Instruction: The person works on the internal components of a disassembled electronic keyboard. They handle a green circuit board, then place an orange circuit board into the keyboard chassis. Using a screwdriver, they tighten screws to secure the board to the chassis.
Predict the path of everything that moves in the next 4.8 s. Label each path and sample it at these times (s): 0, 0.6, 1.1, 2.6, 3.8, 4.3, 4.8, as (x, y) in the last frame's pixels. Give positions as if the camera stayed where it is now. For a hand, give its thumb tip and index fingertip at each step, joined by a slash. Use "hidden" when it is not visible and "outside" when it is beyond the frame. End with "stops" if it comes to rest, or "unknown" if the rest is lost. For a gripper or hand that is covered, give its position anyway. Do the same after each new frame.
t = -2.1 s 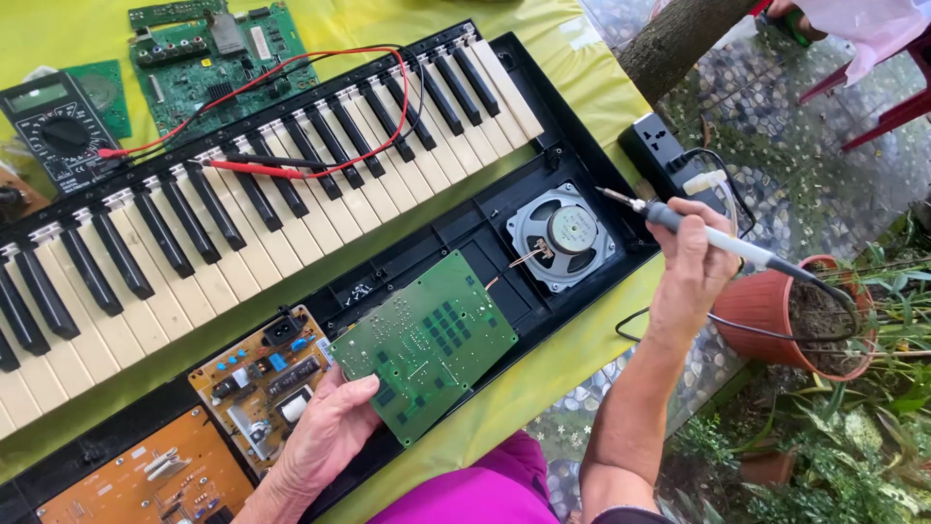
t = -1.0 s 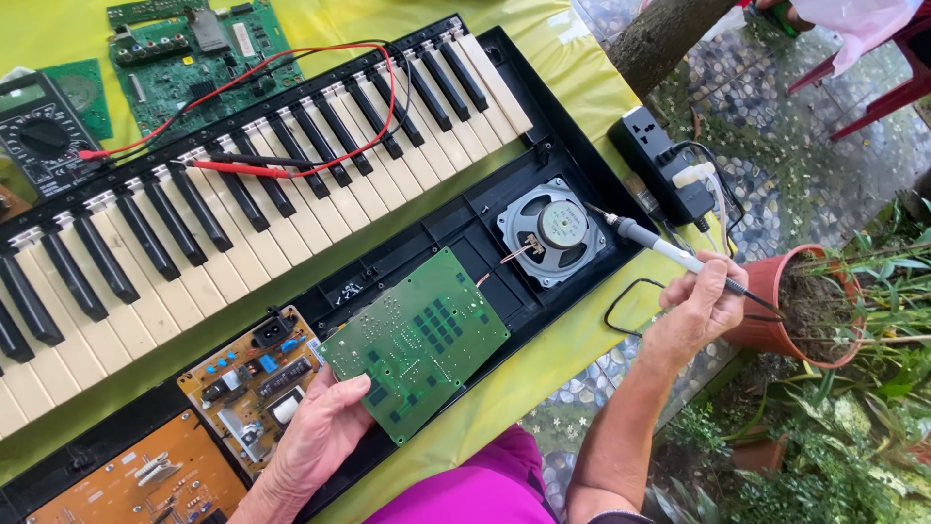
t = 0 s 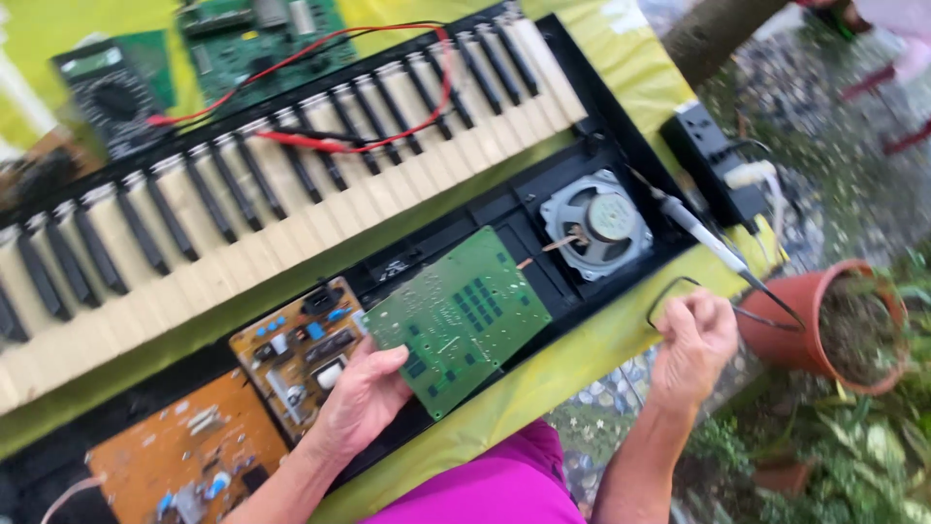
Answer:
right hand: (667, 300)/(701, 331) (574, 189)/(568, 222) (471, 153)/(511, 188) (500, 155)/(498, 192) (485, 165)/(491, 197) stops

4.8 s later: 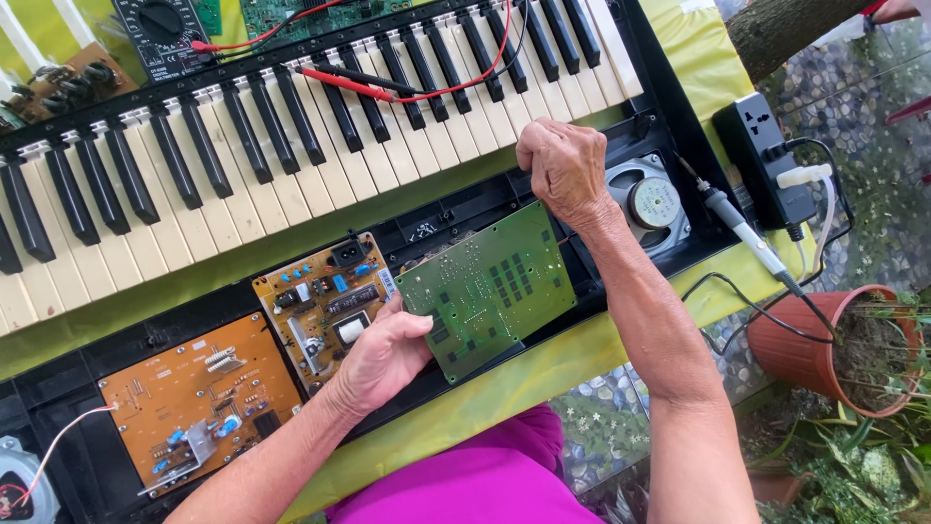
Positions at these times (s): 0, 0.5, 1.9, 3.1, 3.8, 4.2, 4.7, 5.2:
circuit board with one green side and one orange side: (484, 291) (485, 292) (490, 303) (493, 301) (485, 291) (482, 291) (516, 242) (588, 157)
left hand: (430, 324)/(439, 278) (428, 326)/(438, 280) (426, 321)/(441, 278) (428, 320)/(446, 284) (415, 317)/(432, 284) (409, 313)/(430, 279) (436, 254)/(458, 214) (516, 102)/(540, 91)
right hand: (532, 134)/(535, 171) (539, 128)/(545, 166) (534, 140)/(534, 176) (529, 166)/(519, 186) (583, 211)/(571, 183) (604, 271)/(613, 244) (630, 252)/(627, 237) (636, 225)/(633, 226)

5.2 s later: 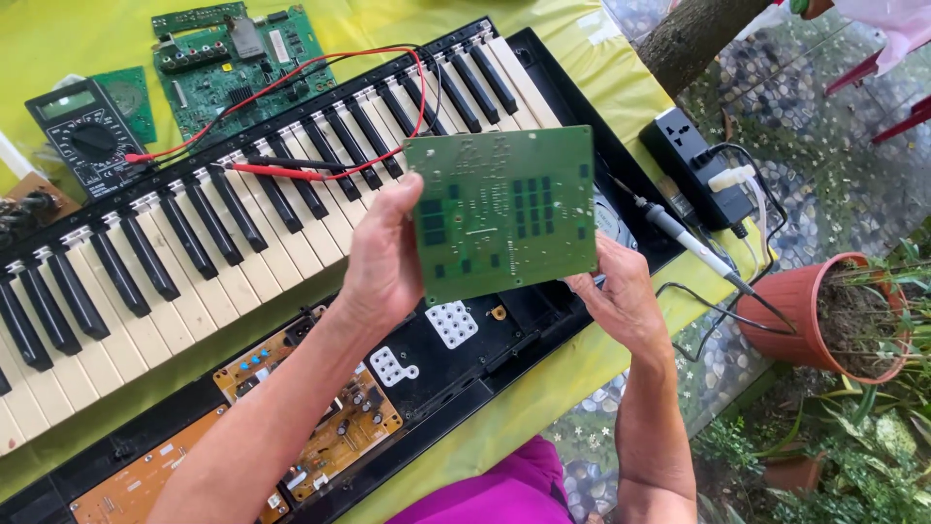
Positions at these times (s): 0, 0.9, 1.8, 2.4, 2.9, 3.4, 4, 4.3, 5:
circuit board with one green side and one orange side: (503, 213) (516, 239) (505, 276) (500, 254) (465, 216) (452, 256) (443, 294) (438, 299) (437, 305)
left hand: (418, 180)/(442, 165) (424, 204)/(443, 169) (381, 253)/(421, 236) (377, 263)/(413, 218) (412, 283)/(397, 230) (398, 318)/(395, 282) (357, 342)/(377, 303) (360, 335)/(374, 334) (373, 341)/(375, 349)
right hand: (566, 265)/(565, 264) (554, 263)/(547, 240) (545, 258)/(546, 218) (525, 275)/(522, 259) (515, 274)/(510, 268) (524, 294)/(520, 286) (524, 312)/(516, 305) (519, 310)/(519, 309) (513, 304)/(511, 300)

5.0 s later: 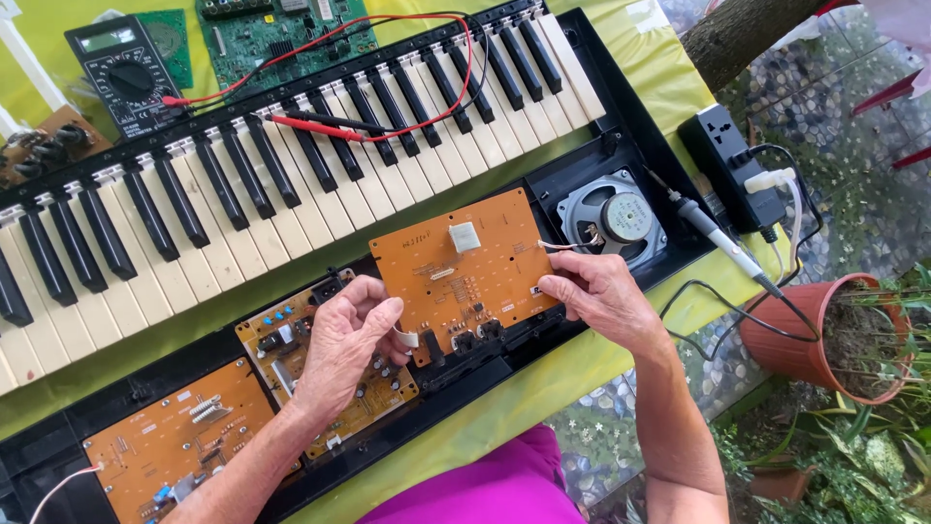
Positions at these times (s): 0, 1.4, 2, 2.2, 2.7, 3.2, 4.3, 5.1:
circuit board with one green side and one orange side: (465, 275) (450, 282) (454, 286) (449, 291) (449, 292) (446, 297) (448, 311) (449, 306)
left hand: (400, 304)/(401, 312) (397, 315)/(394, 323) (373, 324)/(371, 294) (355, 326)/(359, 302) (380, 357)/(385, 325) (378, 359)/(384, 350) (376, 359)/(387, 358) (389, 361)/(393, 365)
right hand: (542, 281)/(538, 278) (458, 247)/(435, 248) (462, 244)/(456, 254) (457, 249)/(449, 260) (451, 259)/(443, 268) (450, 266)/(439, 272) (448, 271)/(440, 278) (453, 275)/(440, 281)

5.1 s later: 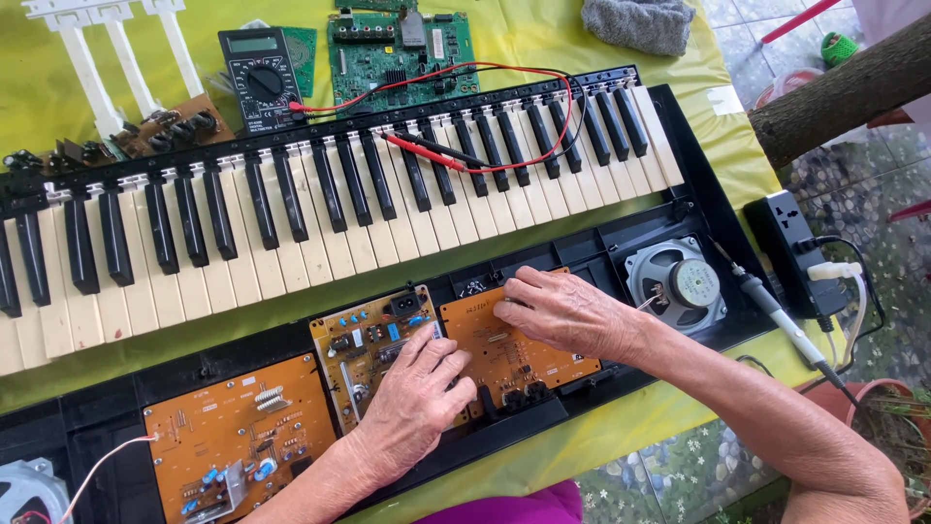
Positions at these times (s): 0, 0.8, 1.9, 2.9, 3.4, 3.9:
left hand: (457, 383)/(460, 387) (458, 387)/(463, 391) (473, 393)/(467, 394) (491, 391)/(513, 368) (507, 422)/(503, 379) (528, 470)/(500, 372)

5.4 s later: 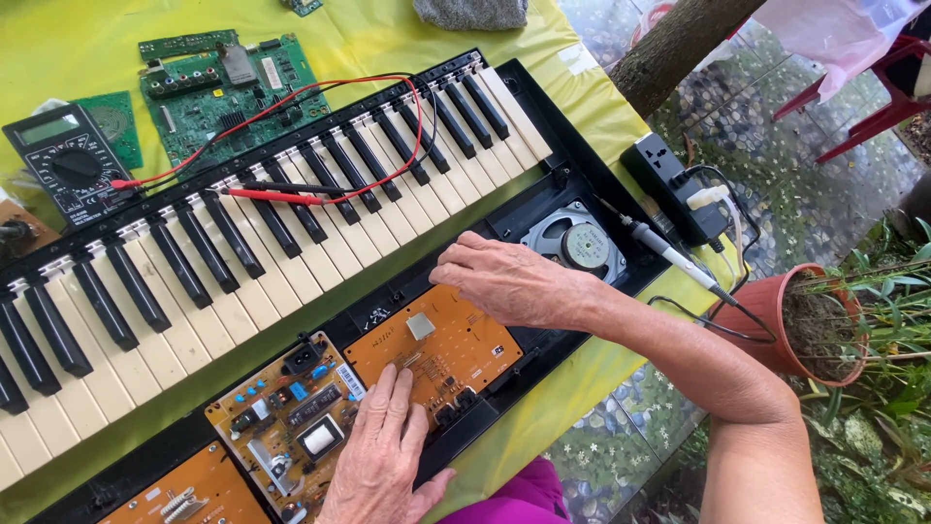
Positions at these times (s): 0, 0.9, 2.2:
right hand: (468, 283)/(441, 281) (464, 302)/(429, 302) (476, 359)/(429, 312)

